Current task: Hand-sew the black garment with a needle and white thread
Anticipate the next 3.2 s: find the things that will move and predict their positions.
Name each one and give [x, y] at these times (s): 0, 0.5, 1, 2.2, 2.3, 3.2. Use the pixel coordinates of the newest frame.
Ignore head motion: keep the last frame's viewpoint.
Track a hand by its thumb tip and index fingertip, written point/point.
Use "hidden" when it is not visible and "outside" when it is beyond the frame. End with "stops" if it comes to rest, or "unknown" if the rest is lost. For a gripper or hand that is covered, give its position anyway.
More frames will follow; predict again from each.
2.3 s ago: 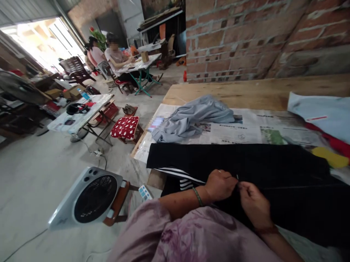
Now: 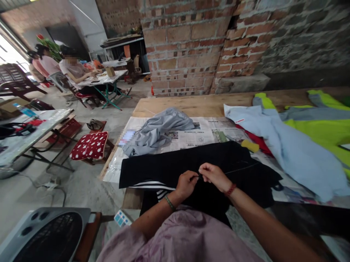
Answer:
needle with white thread: [199, 174] [196, 176] [198, 176] [200, 174] [201, 174] [206, 170]
left hand: [197, 178]/[200, 177] [196, 178]/[199, 177] [197, 180]/[199, 180] [190, 182]/[195, 179] [195, 183]/[197, 181] [203, 187]/[205, 188]
right hand: [199, 170]/[201, 172] [198, 174]/[197, 176] [197, 169]/[200, 170] [200, 168]/[202, 168] [201, 168]/[203, 170] [205, 164]/[207, 164]

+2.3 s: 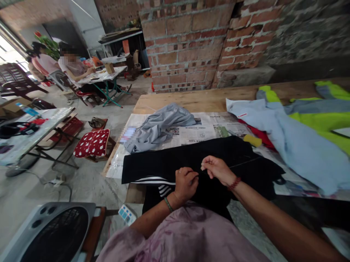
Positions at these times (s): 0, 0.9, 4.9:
needle with white thread: [201, 168] [206, 165] [218, 153]
left hand: [195, 177]/[198, 175] [203, 181]/[206, 182] unknown
right hand: [201, 163]/[203, 164] [205, 158]/[207, 159] [223, 149]/[223, 148]

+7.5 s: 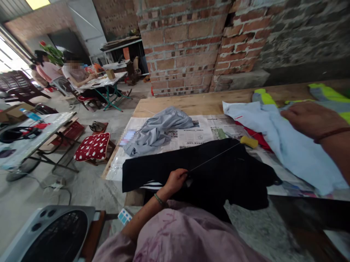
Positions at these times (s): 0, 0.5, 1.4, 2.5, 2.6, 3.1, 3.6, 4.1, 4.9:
needle with white thread: [270, 116] [298, 108] [205, 163] [207, 178] [207, 178] [207, 178] [207, 178] [206, 179] [214, 170]
left hand: [186, 174]/[190, 172] [186, 174]/[189, 172] [181, 183]/[183, 173] [193, 176]/[195, 176] [197, 179]/[199, 178] [198, 180]/[199, 180] stops

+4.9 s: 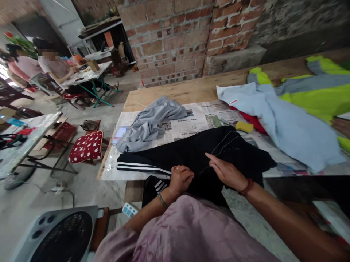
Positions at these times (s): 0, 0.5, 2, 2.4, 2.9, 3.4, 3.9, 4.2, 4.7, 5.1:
needle with white thread: [208, 162] [196, 169] [193, 171] [192, 169] [194, 170] [194, 169] [194, 170] [195, 169] [194, 174] [194, 175]
right hand: [213, 166]/[203, 159] [202, 165]/[199, 170] [198, 171]/[198, 175] [193, 165]/[188, 166] [194, 167]/[193, 165] [193, 165]/[195, 168] [193, 164]/[195, 169] stops

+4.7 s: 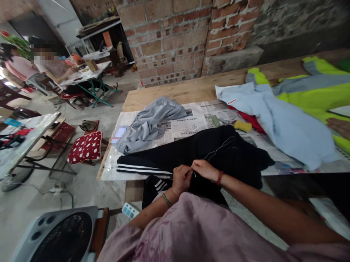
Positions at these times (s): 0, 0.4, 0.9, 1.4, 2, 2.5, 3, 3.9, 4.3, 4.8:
left hand: [191, 171]/[194, 172] [191, 172]/[194, 173] [190, 170]/[193, 170] [189, 170]/[190, 171] [190, 172]/[192, 172] [190, 172]/[193, 172] [186, 173]/[192, 172] [189, 176]/[192, 175] [188, 180]/[191, 176] [189, 177]/[191, 175]
right hand: [193, 166]/[194, 170] [193, 166]/[194, 169] [192, 166]/[193, 171] [198, 175]/[194, 171] [195, 174]/[191, 173] [196, 175]/[193, 176] [201, 179]/[196, 180] [201, 181]/[199, 182] stops

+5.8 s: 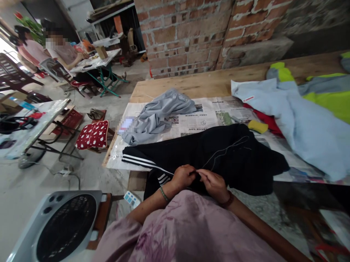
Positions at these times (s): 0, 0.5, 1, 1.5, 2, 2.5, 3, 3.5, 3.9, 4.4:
needle with white thread: [196, 172] [197, 168] [202, 165] [202, 165] [204, 165] [203, 167] [206, 170] [206, 178] [203, 175] [203, 175]
right hand: [201, 174]/[197, 172] [200, 167]/[199, 166] [205, 166]/[203, 165] [207, 166]/[204, 165] [207, 165]/[204, 164] [206, 168]/[202, 166] [207, 173]/[206, 171] [207, 178]/[206, 179] [205, 177]/[202, 177] [205, 178]/[202, 177]

